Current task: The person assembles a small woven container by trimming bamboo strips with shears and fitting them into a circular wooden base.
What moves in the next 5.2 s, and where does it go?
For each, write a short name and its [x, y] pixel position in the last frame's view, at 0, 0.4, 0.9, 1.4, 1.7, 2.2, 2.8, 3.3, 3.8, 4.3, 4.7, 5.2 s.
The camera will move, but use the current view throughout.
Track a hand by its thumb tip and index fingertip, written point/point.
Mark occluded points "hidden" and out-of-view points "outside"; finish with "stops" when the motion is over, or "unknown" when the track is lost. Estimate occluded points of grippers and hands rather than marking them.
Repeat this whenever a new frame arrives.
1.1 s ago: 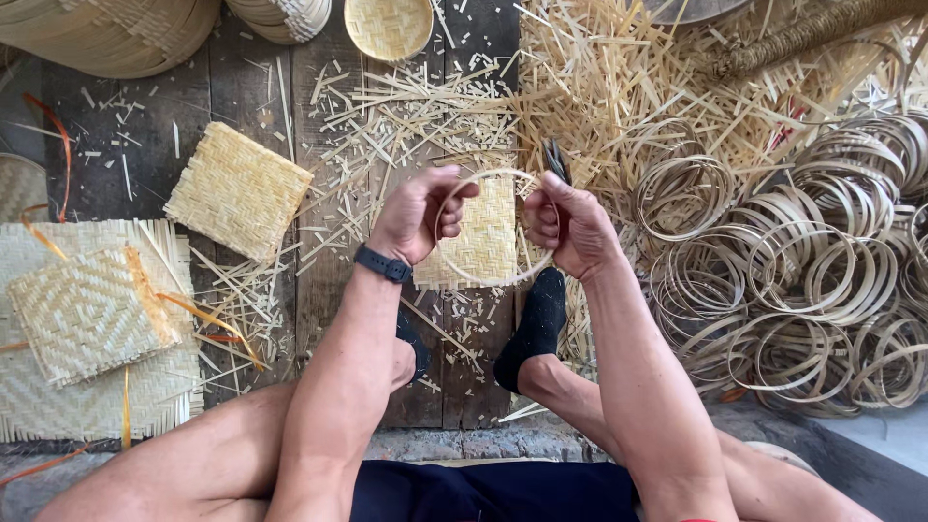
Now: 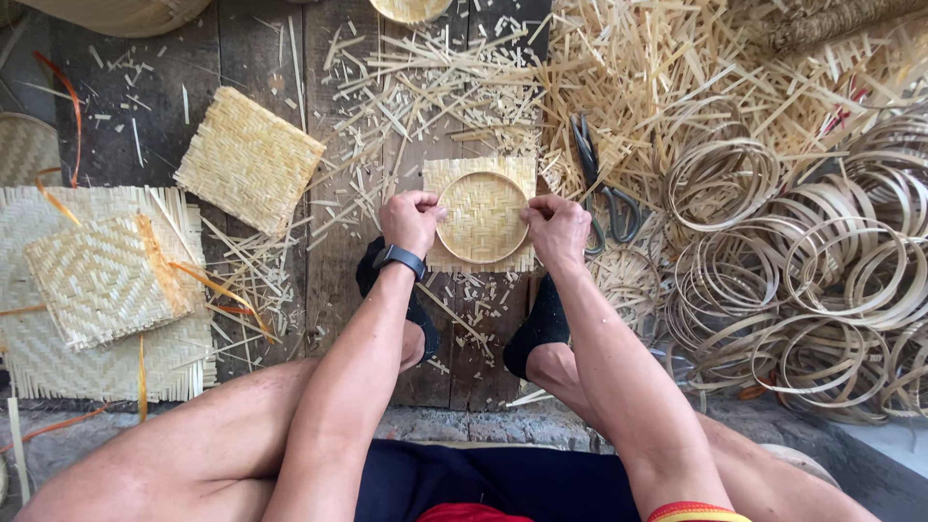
thin bamboo ring: [483, 218] [478, 217] [481, 220] [482, 227] [487, 221] [506, 219] [495, 206] [491, 207] [498, 207] [490, 208] [496, 214] [489, 211]
small woven bamboo mat: [480, 215] [480, 215] [480, 215] [480, 215] [480, 215] [504, 210] [496, 200] [491, 202] [498, 201] [491, 203] [495, 211] [486, 209]
left hand: [443, 211]/[434, 200] [438, 212]/[429, 205] [441, 212]/[431, 208] [443, 216]/[431, 209] [450, 209]/[439, 200] [517, 167]/[516, 154] [507, 155]/[500, 151] [507, 155]/[498, 151] [504, 156]/[493, 152] [498, 156]/[488, 157] [504, 161]/[496, 160] [498, 161]/[484, 163]
right hand: [524, 211]/[531, 202] [519, 212]/[527, 206] [522, 213]/[527, 212] [528, 219]/[534, 215] [538, 212]/[542, 208] [505, 235]/[495, 265] [503, 241]/[494, 263] [500, 244]/[487, 249] [539, 201]/[552, 202] [531, 188]/[532, 198] [528, 176]/[529, 182] [534, 195]/[534, 188]

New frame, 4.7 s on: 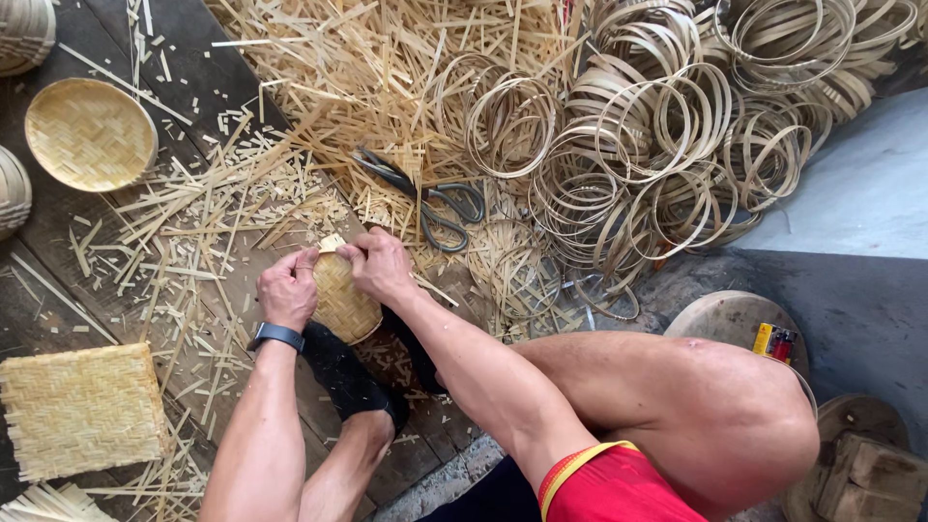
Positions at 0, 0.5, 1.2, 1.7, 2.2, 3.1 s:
thin bamboo ring: [344, 296] [336, 297] [331, 319] [340, 322] [334, 323] [345, 287]
small woven bamboo mat: [344, 291] [336, 294] [332, 316] [345, 321] [339, 321] [344, 278]
left hand: [314, 251]/[310, 252] [311, 252]/[305, 260] [279, 317]/[274, 322] [286, 317]/[290, 325] [287, 327]/[294, 330] [341, 308]/[325, 290]
right hand: [341, 249]/[349, 250] [360, 259]/[358, 251] [278, 299]/[297, 286] [282, 304]/[303, 286] [269, 324]/[289, 303] [504, 194]/[518, 188]

